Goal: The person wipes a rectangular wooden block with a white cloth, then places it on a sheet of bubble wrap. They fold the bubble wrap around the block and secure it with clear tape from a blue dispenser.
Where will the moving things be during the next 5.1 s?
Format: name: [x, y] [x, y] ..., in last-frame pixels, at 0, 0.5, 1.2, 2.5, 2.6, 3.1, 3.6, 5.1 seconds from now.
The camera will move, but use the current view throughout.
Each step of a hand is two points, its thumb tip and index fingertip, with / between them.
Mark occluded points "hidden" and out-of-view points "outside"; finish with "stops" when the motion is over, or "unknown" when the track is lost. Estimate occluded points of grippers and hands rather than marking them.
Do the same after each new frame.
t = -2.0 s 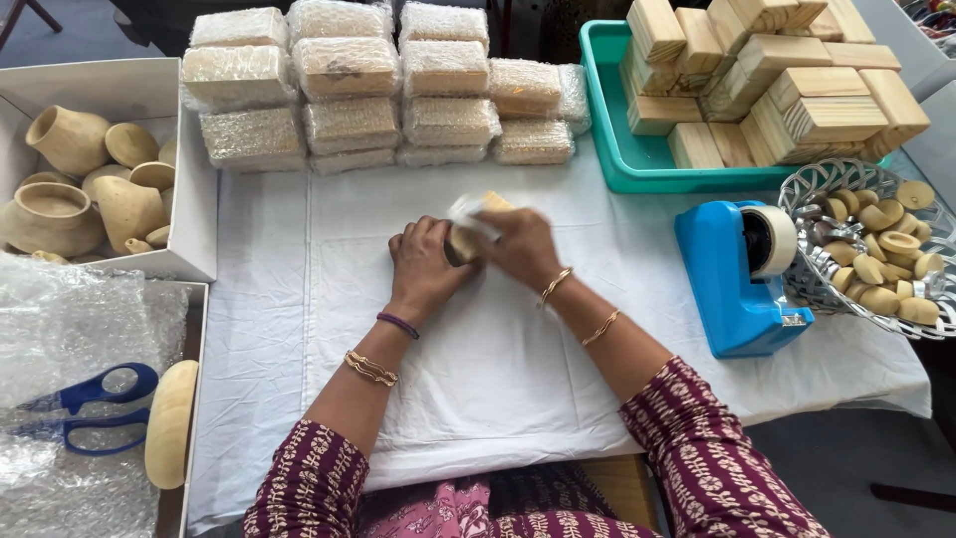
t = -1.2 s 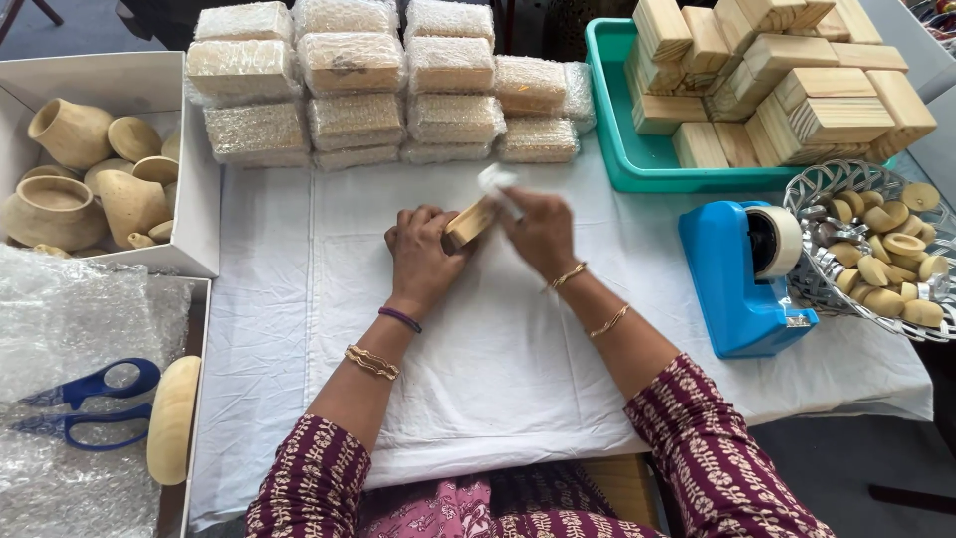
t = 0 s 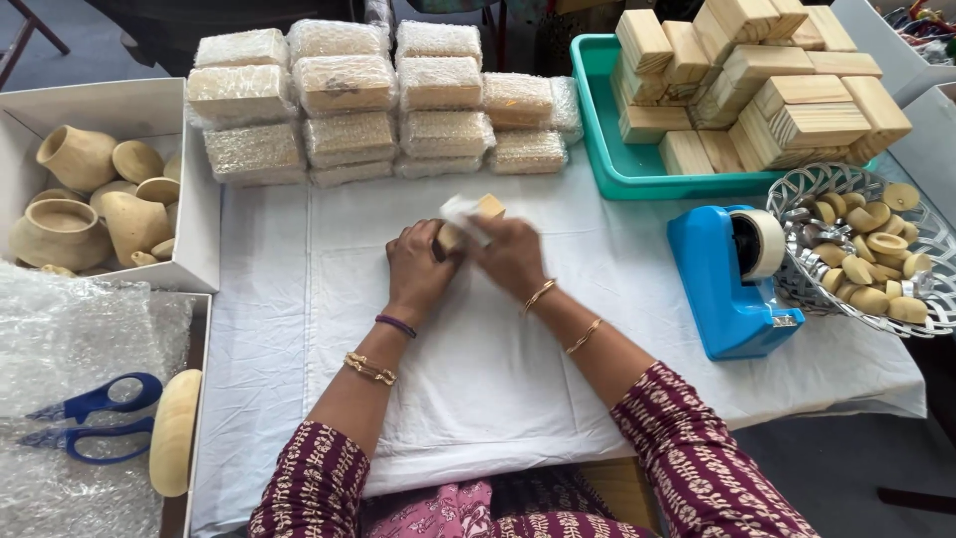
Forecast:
wooden block box with swivel lid: [469, 223] [478, 225] [479, 225] [473, 283] [477, 277] [439, 252] [469, 280] [400, 237]
white wiping cloth: [462, 217] [523, 191] [460, 224] [508, 253] [516, 248] [505, 215] [477, 198] [440, 270]
left hand: [460, 248]/[447, 227] [458, 250]/[456, 215] [472, 251]/[442, 189] [456, 289]/[461, 237] [457, 271]/[451, 212] [395, 209]/[459, 207] [439, 235]/[478, 242] [394, 210]/[394, 176]
right hand: [460, 233]/[462, 213] [515, 193]/[519, 183] [464, 241]/[462, 228] [522, 298]/[496, 259] [528, 297]/[496, 254] [506, 232]/[499, 185] [474, 227]/[464, 208] [441, 264]/[439, 259]

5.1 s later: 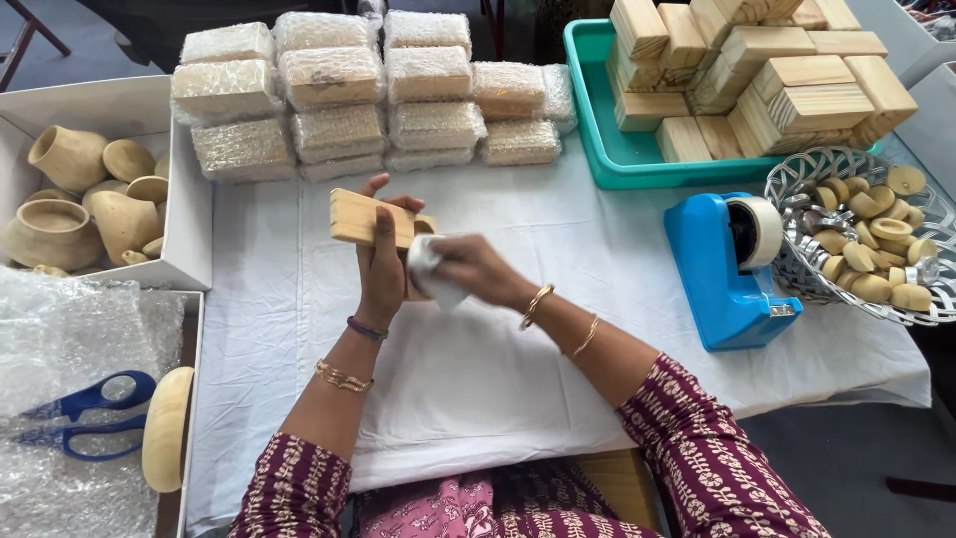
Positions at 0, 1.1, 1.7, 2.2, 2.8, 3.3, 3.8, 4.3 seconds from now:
wooden block box with swivel lid: [391, 236] [404, 242] [381, 246] [388, 252] [373, 233] [365, 232] [424, 183] [442, 192]
white wiping cloth: [433, 269] [444, 204] [415, 218] [421, 231] [408, 264] [419, 232] [499, 193] [461, 215]
left hand: [385, 209]/[386, 176] [344, 199]/[389, 192] [330, 207]/[372, 204] [328, 204]/[372, 204] [316, 203]/[357, 199] [326, 205]/[354, 201] [447, 220]/[440, 207] [457, 229]/[446, 218]
right hand: [434, 263]/[432, 258] [447, 250]/[436, 222] [436, 257]/[424, 236] [434, 269]/[424, 247] [430, 292]/[410, 278] [427, 273]/[422, 232] [498, 206]/[486, 196] [480, 223]/[457, 202]

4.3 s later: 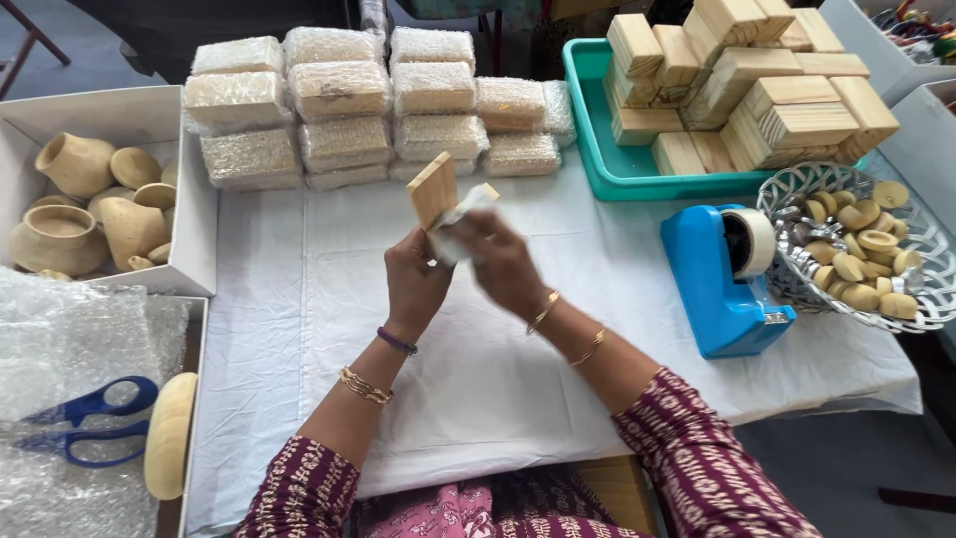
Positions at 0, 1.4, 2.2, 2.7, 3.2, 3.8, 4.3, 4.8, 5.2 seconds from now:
wooden block box with swivel lid: [444, 202] [474, 265] [473, 266] [476, 263] [473, 265] [472, 269] [478, 270] [488, 273] [485, 262]
white wiping cloth: [463, 224] [634, 247] stops
left hand: [459, 238]/[448, 227] [442, 251]/[459, 227] [475, 268]/[451, 220] [477, 265]/[454, 220] [476, 266]/[453, 220] [475, 265]/[453, 219] [460, 281]/[452, 223] [492, 309]/[472, 231] [491, 287]/[464, 230]
right hand: [481, 232]/[459, 212] [795, 210]/[794, 197] [511, 229]/[517, 224] [805, 235]/[804, 206] [834, 223]/[836, 204] [487, 242]/[480, 235] [502, 276]/[475, 219] [504, 276]/[484, 211] [520, 300]/[494, 226]

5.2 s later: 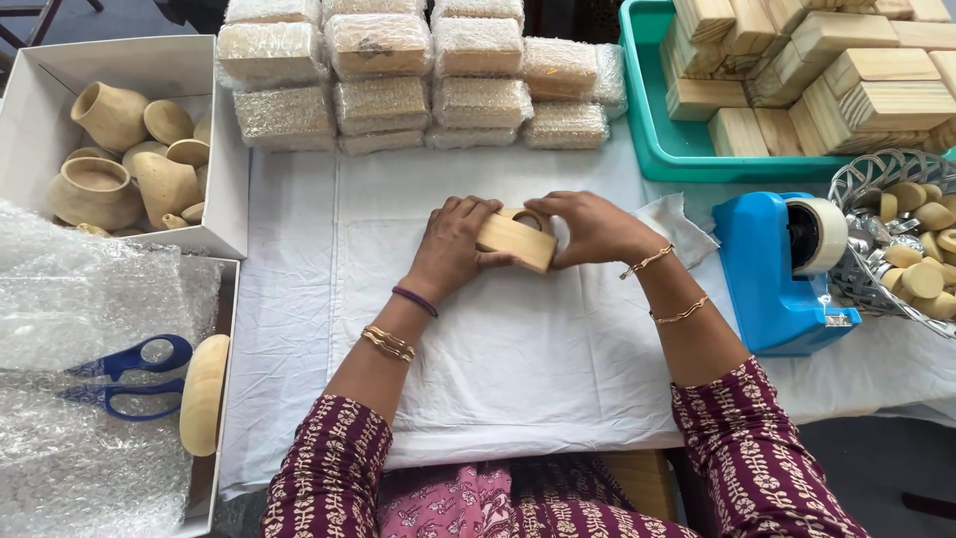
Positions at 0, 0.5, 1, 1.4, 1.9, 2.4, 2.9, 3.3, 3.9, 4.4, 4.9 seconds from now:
wooden block box with swivel lid: [517, 239] [511, 232] [508, 234] [510, 234] [544, 205] [565, 193] stops
bubble wrap sheet: hidden hidden outside outside [412, 155] [497, 242] [510, 219] [519, 221] [503, 204] [447, 212] [422, 249]
left hand: [521, 265]/[496, 205] [516, 256]/[491, 211] [113, 263]/outside outside [418, 169]/[412, 132] [456, 221]/[438, 212] [503, 220]/[507, 216] [512, 223]/[507, 215] [492, 214]/[490, 214] [349, 211]/[361, 205] [381, 200]/[382, 179]
right hand: [551, 281]/[528, 202] [533, 269]/[523, 214] [523, 266]/[521, 215] [528, 272]/[520, 213] [552, 240]/[555, 190] [581, 226]/[588, 160] [514, 226]/[511, 215] [521, 216]/[511, 220] [531, 198]/[527, 202] [599, 249]/[591, 246] [463, 323]/[464, 255]

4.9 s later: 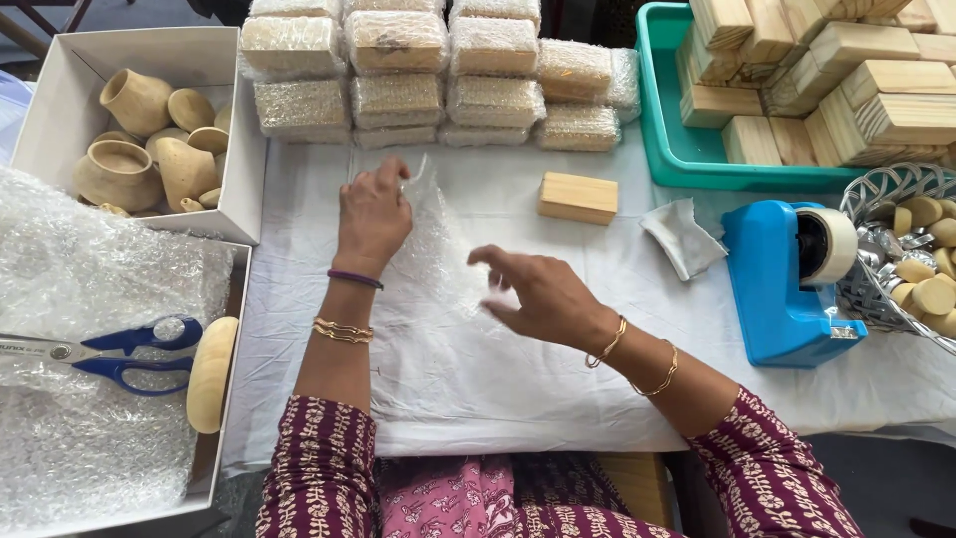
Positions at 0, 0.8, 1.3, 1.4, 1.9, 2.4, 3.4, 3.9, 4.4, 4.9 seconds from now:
wooden block box with swivel lid: [578, 197] [579, 201] [542, 219] [508, 262] [515, 275] stops
bubble wrap sheet: [436, 247] [473, 265] [504, 263] [504, 228] [511, 236] [513, 230] stops
left hand: [398, 196]/[400, 176] [521, 247]/[488, 199] [500, 209]/[497, 163] [489, 200]/[484, 163] [507, 295]/[508, 265] [501, 310]/[495, 288] [496, 274]/[483, 271] [495, 273]/[484, 270] [493, 266]/[489, 259] [468, 246]/[465, 236]
right hand: [474, 320]/[477, 252] [578, 236]/[592, 179] [560, 255]/[565, 196] [526, 292]/[522, 232] [549, 328]/[538, 263] [539, 295]/[545, 285] [557, 276]/[561, 267] [562, 246]/[566, 237] [529, 264]/[532, 262] [530, 263]/[533, 263]

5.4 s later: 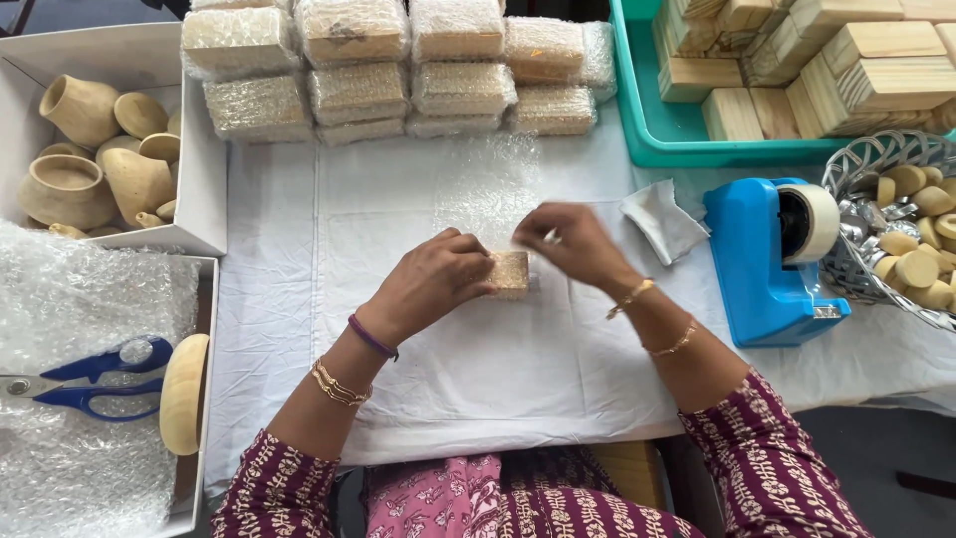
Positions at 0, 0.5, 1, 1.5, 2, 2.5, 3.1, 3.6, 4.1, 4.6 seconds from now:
wooden block box with swivel lid: [490, 273] [489, 275] [486, 279] [492, 281] [491, 279] [491, 278] [492, 280] [483, 267] [481, 231] [484, 229]
bubble wrap sheet: [491, 212] [489, 216] [485, 220] [491, 220] [489, 232] [489, 227] [484, 221] [484, 216] [479, 194] [479, 190]
piece of clear tape: hidden [819, 275] [818, 356] [766, 356] [479, 253] [494, 257] hidden hidden hidden hidden
left hand: [497, 292]/[485, 275] [490, 276]/[485, 271] [485, 275]/[481, 269] [487, 273]/[487, 249] [490, 272]/[482, 257] [491, 277]/[481, 235] [491, 279]/[488, 263] [483, 267]/[482, 236] [480, 219]/[473, 213] [482, 244]/[477, 206]
right hand: [516, 241]/[517, 237] [820, 281]/[834, 295] [845, 334]/[839, 341] [777, 358]/[773, 339] [478, 265]/[475, 240] [490, 256]/[491, 231] [507, 227]/[515, 202] [502, 283]/[500, 255] [497, 226]/[490, 205] [486, 243]/[489, 204]

